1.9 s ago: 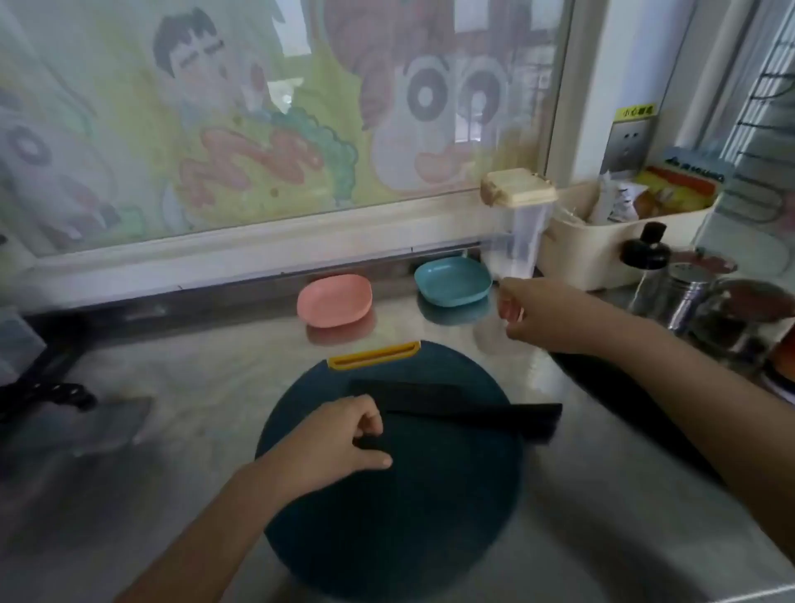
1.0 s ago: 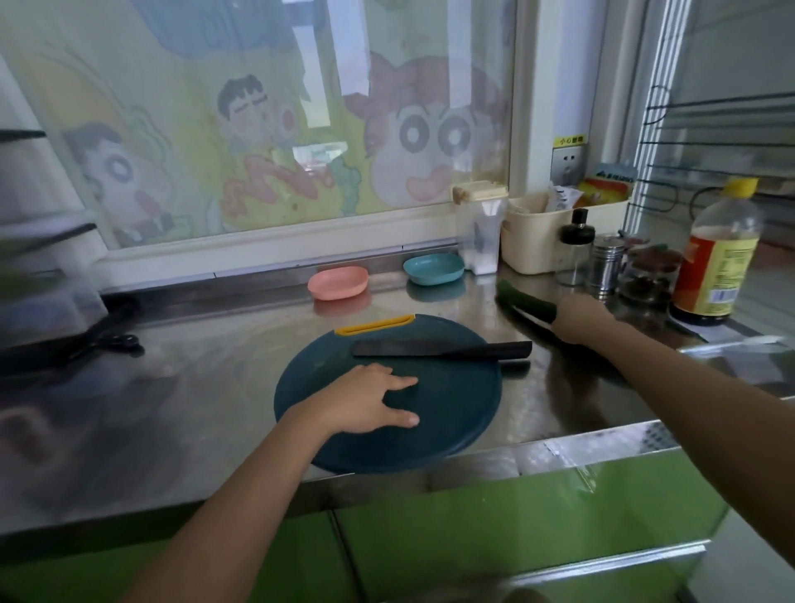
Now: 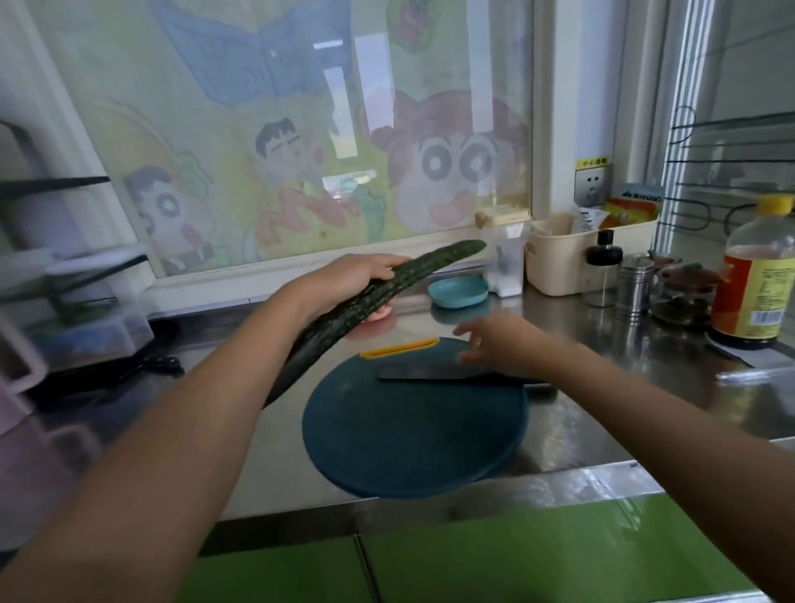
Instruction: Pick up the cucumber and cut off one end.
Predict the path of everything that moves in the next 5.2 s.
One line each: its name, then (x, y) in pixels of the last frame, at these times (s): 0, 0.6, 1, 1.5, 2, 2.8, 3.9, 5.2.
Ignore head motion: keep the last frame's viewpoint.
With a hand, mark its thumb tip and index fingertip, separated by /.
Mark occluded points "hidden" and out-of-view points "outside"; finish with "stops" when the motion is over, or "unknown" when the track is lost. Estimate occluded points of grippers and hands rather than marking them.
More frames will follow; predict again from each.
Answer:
long dark green cucumber: (348, 315) (353, 368) (355, 383) (352, 385) stops
black kitchen knife: (462, 373) (481, 349) (513, 358) (513, 368) (512, 369) (510, 368) stops
left hand: (386, 274)/(415, 262) (412, 361)/(396, 375) (428, 381)/(419, 369) (468, 368)/(478, 350) (469, 358)/(476, 345) stops
right hand: (454, 357)/(454, 331) (488, 356)/(498, 354) (504, 342)/(493, 327) (503, 351)/(484, 323) (503, 352)/(479, 322) (498, 352)/(476, 328) (497, 355)/(476, 330) (496, 359)/(476, 342)

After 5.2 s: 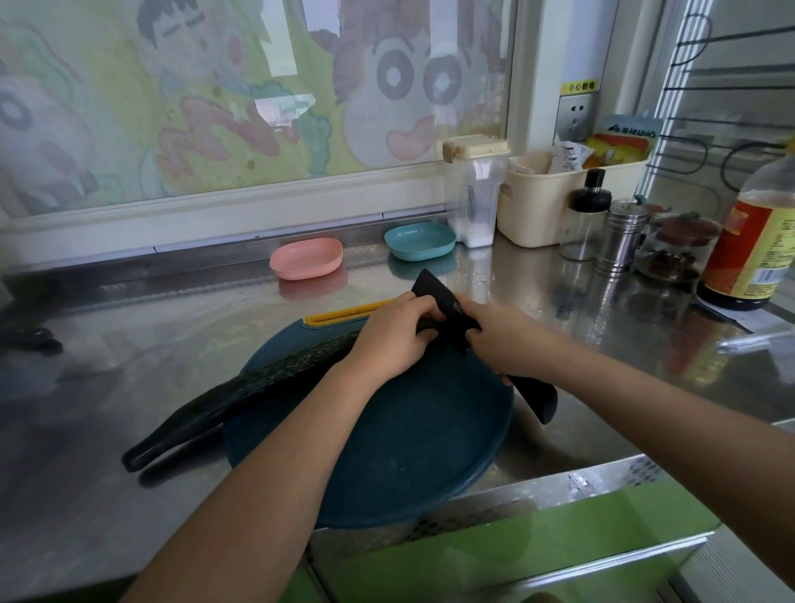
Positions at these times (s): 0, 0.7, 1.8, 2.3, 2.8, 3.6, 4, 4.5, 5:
right hand: (474, 328)/(449, 306) (485, 317)/(455, 297) (485, 317)/(456, 293) (477, 319)/(450, 293) (474, 331)/(450, 294) (483, 319)/(452, 297) (482, 319)/(454, 293) (474, 335)/(447, 308) (480, 320)/(454, 295)

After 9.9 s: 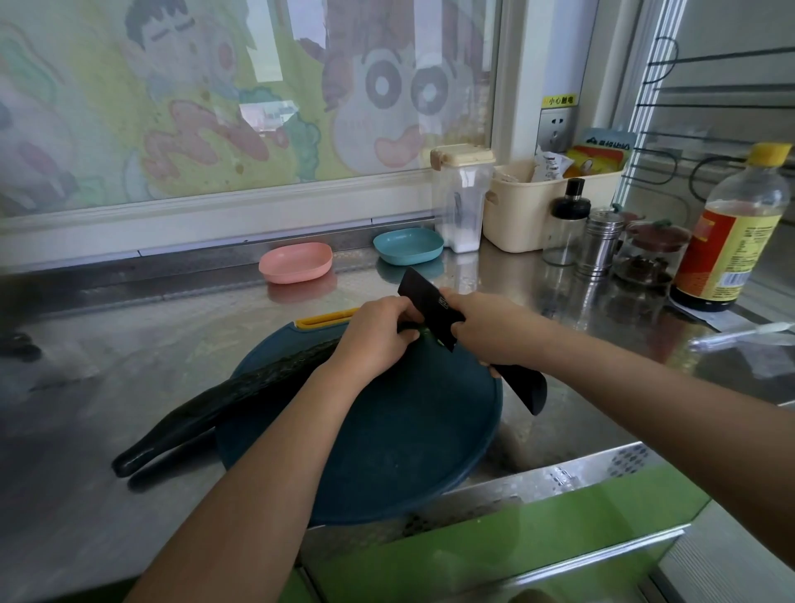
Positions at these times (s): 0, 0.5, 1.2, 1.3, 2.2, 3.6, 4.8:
left hand: (415, 328)/(421, 315) (414, 331)/(418, 318) (415, 330)/(417, 319) (415, 330)/(418, 318) (408, 337)/(418, 317) (414, 344)/(421, 324) (414, 345)/(420, 326)
right hand: (461, 321)/(433, 300) (459, 338)/(432, 305) (462, 322)/(434, 298) (459, 322)/(436, 299) (461, 335)/(434, 299) (451, 338)/(426, 296) (458, 332)/(427, 298)

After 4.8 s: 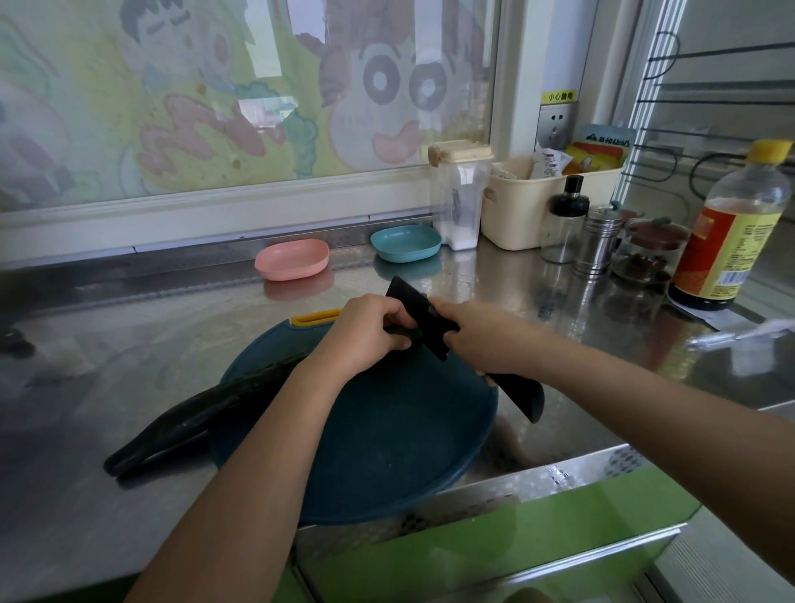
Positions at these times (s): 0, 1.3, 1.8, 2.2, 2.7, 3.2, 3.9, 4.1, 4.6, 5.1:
black kitchen knife: (456, 342) (453, 342) (462, 338) (460, 337) (451, 349) (461, 341) (457, 339) (452, 343) (464, 351) (472, 337)
right hand: (453, 330)/(423, 296) (451, 333)/(425, 292) (461, 327)/(434, 289) (458, 325)/(429, 284) (448, 339)/(421, 296) (459, 330)/(426, 294) (453, 326)/(424, 286) (449, 332)/(422, 297) (459, 338)/(431, 298) (469, 325)/(437, 286)

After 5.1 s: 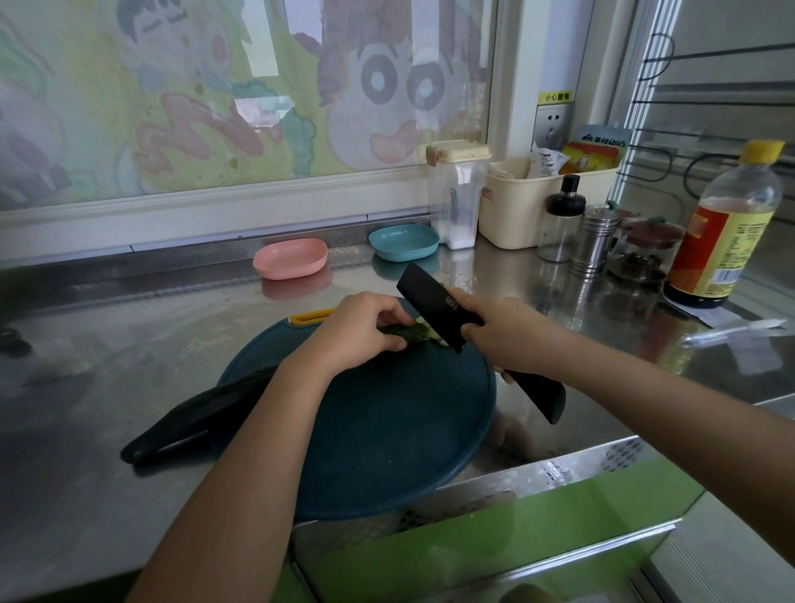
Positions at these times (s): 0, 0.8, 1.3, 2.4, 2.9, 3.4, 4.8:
black kitchen knife: (471, 334) (464, 334) (458, 347) (435, 283) (441, 279) (485, 279) (503, 281)
bunch of cucumber slices: (434, 338) (434, 338) (434, 338) (434, 338) (434, 338) (434, 338) (413, 316)
left hand: (407, 345)/(415, 324) (407, 349)/(412, 326) (407, 352)/(415, 328) (455, 326)/(439, 257) (444, 312)/(420, 262) (430, 298)/(411, 276) (420, 313)/(416, 309)
right hand: (468, 322)/(436, 284) (458, 323)/(430, 286) (452, 336)/(426, 293) (457, 266)/(443, 252) (472, 262)/(455, 242) (522, 258)/(504, 235) (512, 303)/(536, 287)

